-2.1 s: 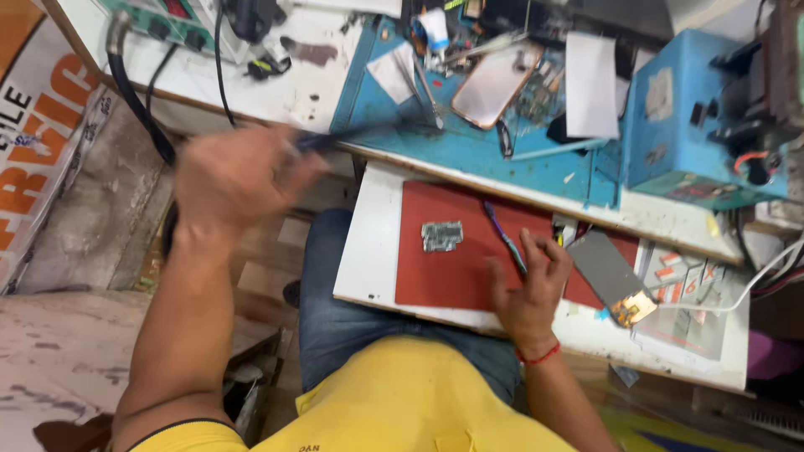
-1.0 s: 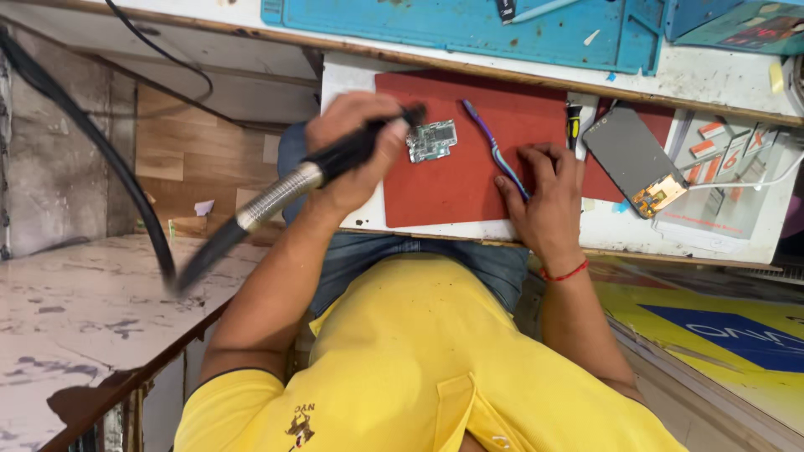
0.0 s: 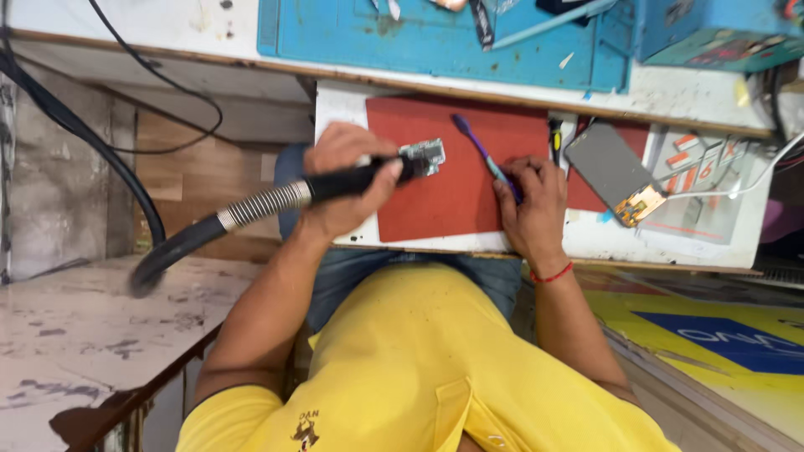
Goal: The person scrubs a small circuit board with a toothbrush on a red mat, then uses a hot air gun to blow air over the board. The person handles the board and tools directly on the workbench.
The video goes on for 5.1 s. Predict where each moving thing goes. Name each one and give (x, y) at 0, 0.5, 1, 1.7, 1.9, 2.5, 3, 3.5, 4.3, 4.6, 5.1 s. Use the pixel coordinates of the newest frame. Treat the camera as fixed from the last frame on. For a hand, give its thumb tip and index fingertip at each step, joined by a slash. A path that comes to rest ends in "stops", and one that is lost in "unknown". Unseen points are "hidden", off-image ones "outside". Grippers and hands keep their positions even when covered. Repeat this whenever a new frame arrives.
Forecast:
black hot air gun with hose: (342, 183) (337, 179) (331, 186) (320, 208) (326, 209) (317, 191) (316, 197) (332, 204) (309, 202) (292, 206) (297, 206)
small green circuit board: (425, 157) (425, 157) (425, 157) (416, 151) (415, 152) (416, 147) stops
purple and teal toothbrush: (489, 161) (485, 158) (482, 158) (496, 151) (496, 154) (510, 138) stops
left hand: (395, 161)/(389, 150) (393, 166)/(388, 153) (393, 170)/(385, 159) (372, 187)/(371, 170) (378, 183)/(374, 169) (366, 162)/(359, 144) (376, 165)/(369, 152) (386, 179)/(378, 160) (354, 174)/(350, 161) (332, 176)/(327, 161) (341, 169)/(332, 153)
right hand: (496, 177)/(503, 162) (499, 181)/(506, 169) (495, 181)/(502, 167) (433, 161)/(425, 119) (437, 163)/(431, 123) (435, 151)/(428, 118) (441, 152)/(435, 123) (440, 154)/(433, 123) (438, 153)/(434, 123) (437, 152)/(431, 122) (425, 147)/(418, 112)

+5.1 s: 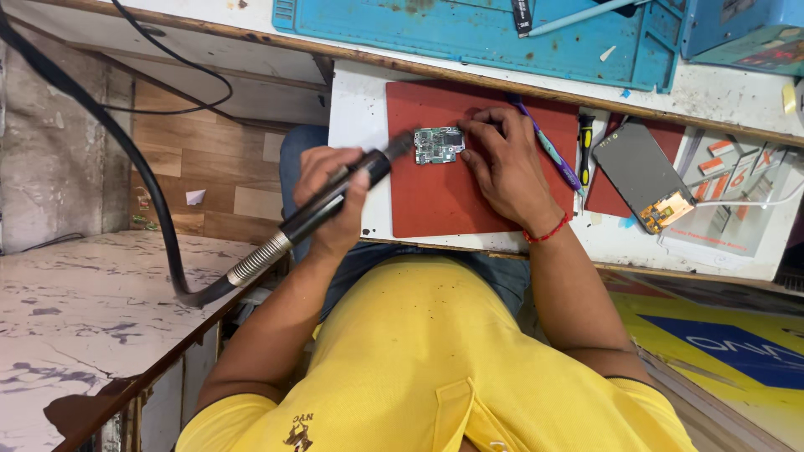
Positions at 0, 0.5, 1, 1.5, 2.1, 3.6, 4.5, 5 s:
black hot air gun with hose: (322, 207) (327, 208) (343, 211) (357, 212) (346, 200) (343, 207) (325, 211) (317, 204)
left hand: (371, 169)/(360, 151) (385, 171)/(373, 152) (410, 193)/(395, 165) (419, 202)/(405, 168) (405, 172)/(385, 145) (407, 187)/(391, 162) (379, 176)/(367, 164) (369, 165)/(357, 157)
right hand: (456, 147)/(452, 109) (459, 149)/(455, 115) (464, 153)/(460, 119) (463, 153)/(459, 120) (461, 152)/(457, 120) (456, 150)/(453, 116) (471, 139)/(463, 108) (463, 148)/(442, 113)

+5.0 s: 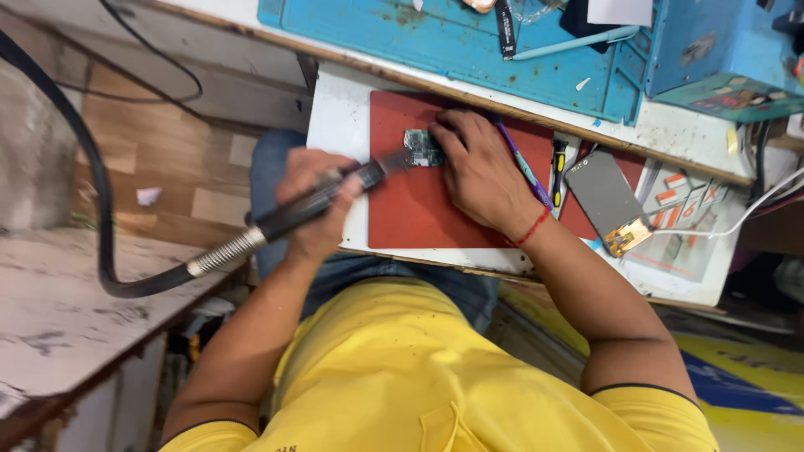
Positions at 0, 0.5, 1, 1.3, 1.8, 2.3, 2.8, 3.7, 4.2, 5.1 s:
black hot air gun with hose: (304, 208) (300, 212) (294, 203) (314, 214) (322, 220) (316, 214) (318, 206) (309, 216) stops
small green circuit board: (425, 147) (418, 157) (416, 156) (415, 157) (409, 154) (414, 160) (412, 160) (427, 158) (425, 158) (417, 159)
left hand: (359, 171)/(348, 163) (351, 179)/(332, 166) (344, 172)/(327, 157) (373, 199)/(359, 177) (376, 207)/(360, 179) (375, 194)/(358, 179) (375, 191)/(357, 169) (362, 191)/(347, 177) (358, 190)/(341, 174) (356, 190)/(336, 169)
right hand: (451, 161)/(433, 125) (439, 165)/(426, 132) (440, 166)/(430, 133) (442, 167)/(433, 134) (434, 166)/(428, 134) (431, 166)/(424, 133) (432, 168)/(424, 135) (425, 176)/(421, 130) (435, 175)/(421, 132) (436, 164)/(426, 130)

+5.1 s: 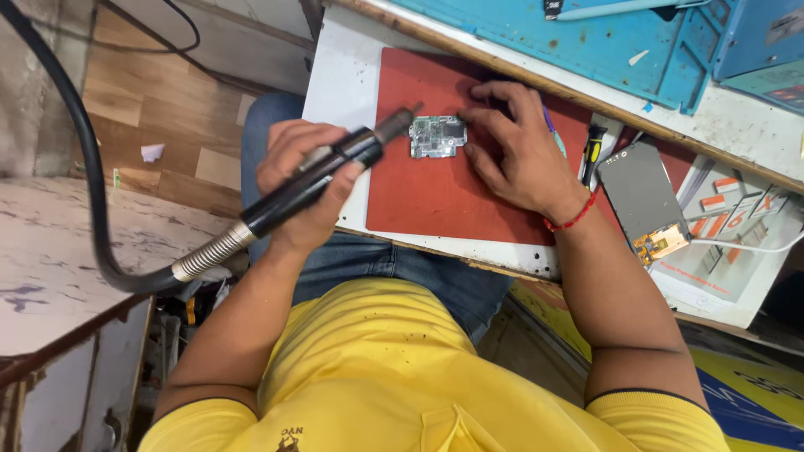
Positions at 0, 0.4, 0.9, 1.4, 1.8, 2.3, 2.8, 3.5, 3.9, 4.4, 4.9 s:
black hot air gun with hose: (299, 192) (320, 207) (331, 209) (310, 200) (315, 197) (322, 204) (324, 212) (310, 208) (293, 192) (303, 193) (325, 199)
left hand: (362, 164)/(341, 136) (384, 192)/(366, 161) (397, 202)/(380, 164) (374, 175)/(349, 146) (380, 187)/(364, 155) (385, 191)/(366, 157) (387, 196)/(371, 165) (370, 195)/(361, 174) (355, 166)/(340, 146) (368, 174)/(348, 146) (388, 195)/(371, 155)
right hand: (458, 143)/(452, 102) (454, 148)/(450, 106) (451, 157)/(440, 114) (454, 151)/(452, 111) (460, 148)/(455, 110) (456, 148)/(450, 108) (447, 151)/(443, 111) (444, 150)/(440, 110) stops

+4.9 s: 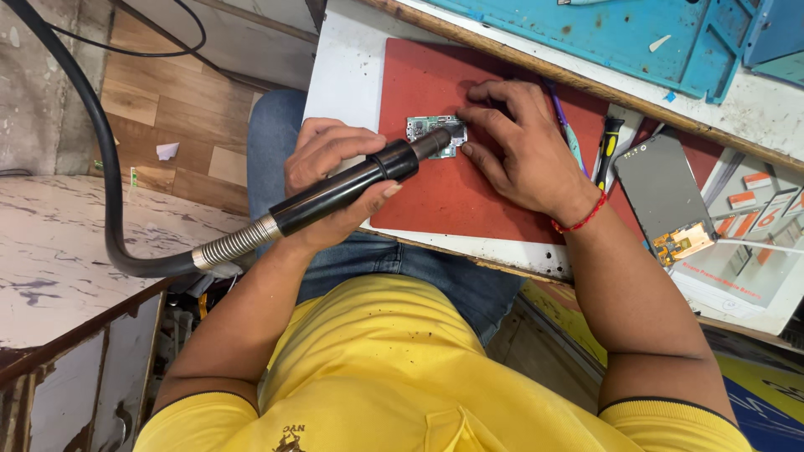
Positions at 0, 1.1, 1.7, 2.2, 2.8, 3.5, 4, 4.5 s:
black hot air gun with hose: (332, 193) (294, 199) (289, 183) (289, 203) (336, 214) outside outside outside
left hand: (397, 189)/(379, 148) (352, 163)/(338, 147) (341, 156)/(330, 135) (350, 181)/(343, 163) (404, 190)/(388, 169) outside outside outside
right hand: (452, 140)/(446, 98) (471, 145)/(468, 106) (464, 144)/(458, 102) (468, 143)/(464, 105) (424, 219)/(425, 136) (433, 214)/(433, 182) (427, 209)/(420, 184) (439, 194)/(436, 175)

